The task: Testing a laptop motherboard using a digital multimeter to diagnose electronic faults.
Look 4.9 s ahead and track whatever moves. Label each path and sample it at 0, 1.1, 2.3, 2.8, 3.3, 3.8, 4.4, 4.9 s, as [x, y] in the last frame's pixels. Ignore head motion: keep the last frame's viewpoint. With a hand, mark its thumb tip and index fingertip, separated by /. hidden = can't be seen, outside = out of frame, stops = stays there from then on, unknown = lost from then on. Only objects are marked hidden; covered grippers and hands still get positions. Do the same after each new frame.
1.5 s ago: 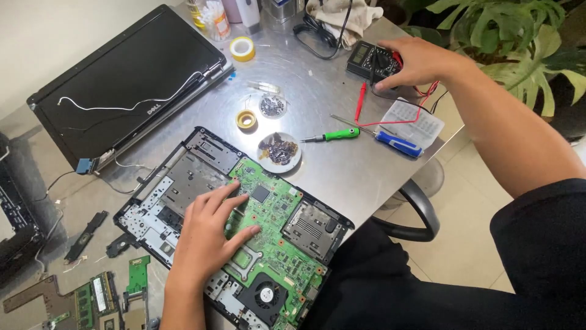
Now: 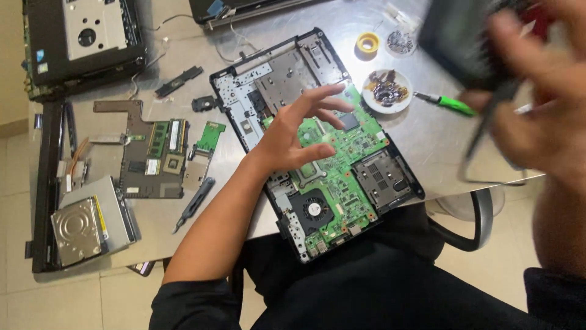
black digital multimeter: [481, 39] [337, 96] [307, 119] [306, 182] [306, 183] [305, 176] stops
red test probe: [490, 95] [490, 95] hidden hidden [456, 90] [419, 215] [329, 196] [332, 166]
black test probe: [485, 124] [444, 158] hidden hidden hidden [425, 219] [414, 111] [387, 108]
left hand: [335, 150]/[340, 90] [309, 102]/[313, 71] [257, 97]/[260, 106] [284, 159]/[293, 146] [284, 161]/[283, 145] [392, 227]/[388, 220] [314, 202]/[317, 204] [314, 163]/[319, 165]
right hand: [466, 91]/[496, 20] [410, 146]/[409, 143] unknown

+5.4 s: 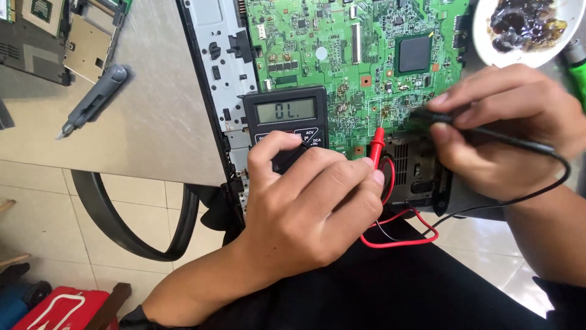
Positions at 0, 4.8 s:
right hand: [432, 122]/[465, 124] [430, 108]/[461, 114]

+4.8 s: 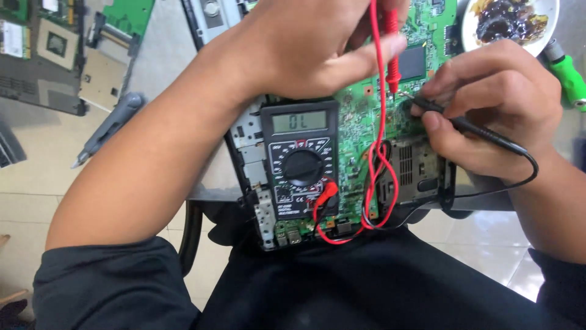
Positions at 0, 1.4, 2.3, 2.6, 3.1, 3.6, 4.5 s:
right hand: [425, 111]/[454, 114] [411, 113]/[437, 115] [408, 113]/[435, 117] [407, 117]/[430, 119] [409, 112]/[437, 116] stops

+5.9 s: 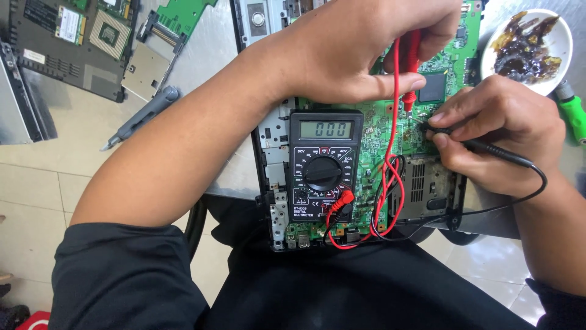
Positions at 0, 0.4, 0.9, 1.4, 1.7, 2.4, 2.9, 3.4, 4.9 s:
left hand: [426, 83]/[422, 55] [426, 85]/[420, 54] [422, 83]/[419, 56] [422, 84]/[421, 54] [418, 83]/[420, 56] [419, 84]/[431, 47] [421, 86]/[433, 50] stops

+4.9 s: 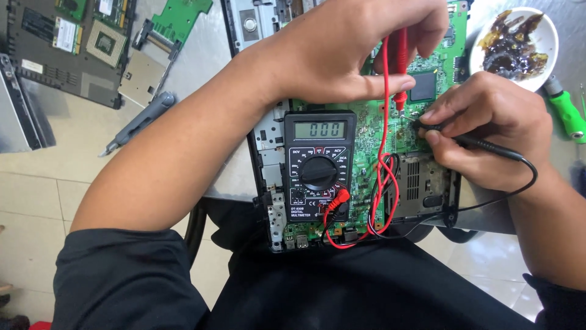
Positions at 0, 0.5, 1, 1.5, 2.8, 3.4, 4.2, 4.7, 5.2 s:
red test probe: [402, 66] [401, 66] [401, 66] [401, 66] [402, 65] [404, 39] [404, 34] stops
black test probe: [467, 141] [466, 141] [466, 141] [467, 141] [466, 141] [469, 130] [570, 107] [466, 122] [466, 120]
left hand: [411, 85]/[418, 54] [411, 86]/[417, 54] [411, 85]/[417, 55] [411, 84]/[418, 56] [412, 84]/[418, 54] [411, 54]/[420, 24] [410, 51]/[411, 25] [411, 52]/[408, 27] [409, 46]/[409, 26]
right hand: [421, 128]/[445, 135] [422, 128]/[445, 135] [423, 129]/[447, 137] [423, 128]/[450, 137] [423, 128]/[449, 136] [438, 119]/[459, 115] [553, 94]/[570, 93] [427, 111]/[450, 118] [429, 108]/[452, 115]

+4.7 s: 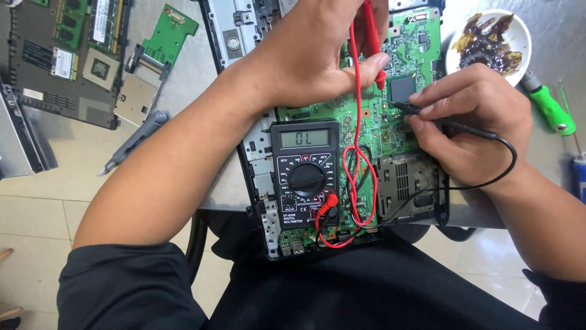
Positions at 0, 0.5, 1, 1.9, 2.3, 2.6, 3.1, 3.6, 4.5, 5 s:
left hand: [386, 58]/[379, 36] [383, 53]/[379, 34] [383, 54]/[379, 35] [385, 55]/[379, 32] [385, 55]/[378, 33] [387, 54]/[380, 33] [386, 56]/[380, 32] [386, 55]/[380, 31] [386, 54]/[395, 13] [386, 53]/[383, 30]
right hand: [408, 113]/[430, 119] [410, 110]/[431, 116] [409, 110]/[428, 113] [409, 107]/[416, 110] [410, 109]/[415, 114] [409, 107]/[415, 113] [410, 108]/[415, 117] stops

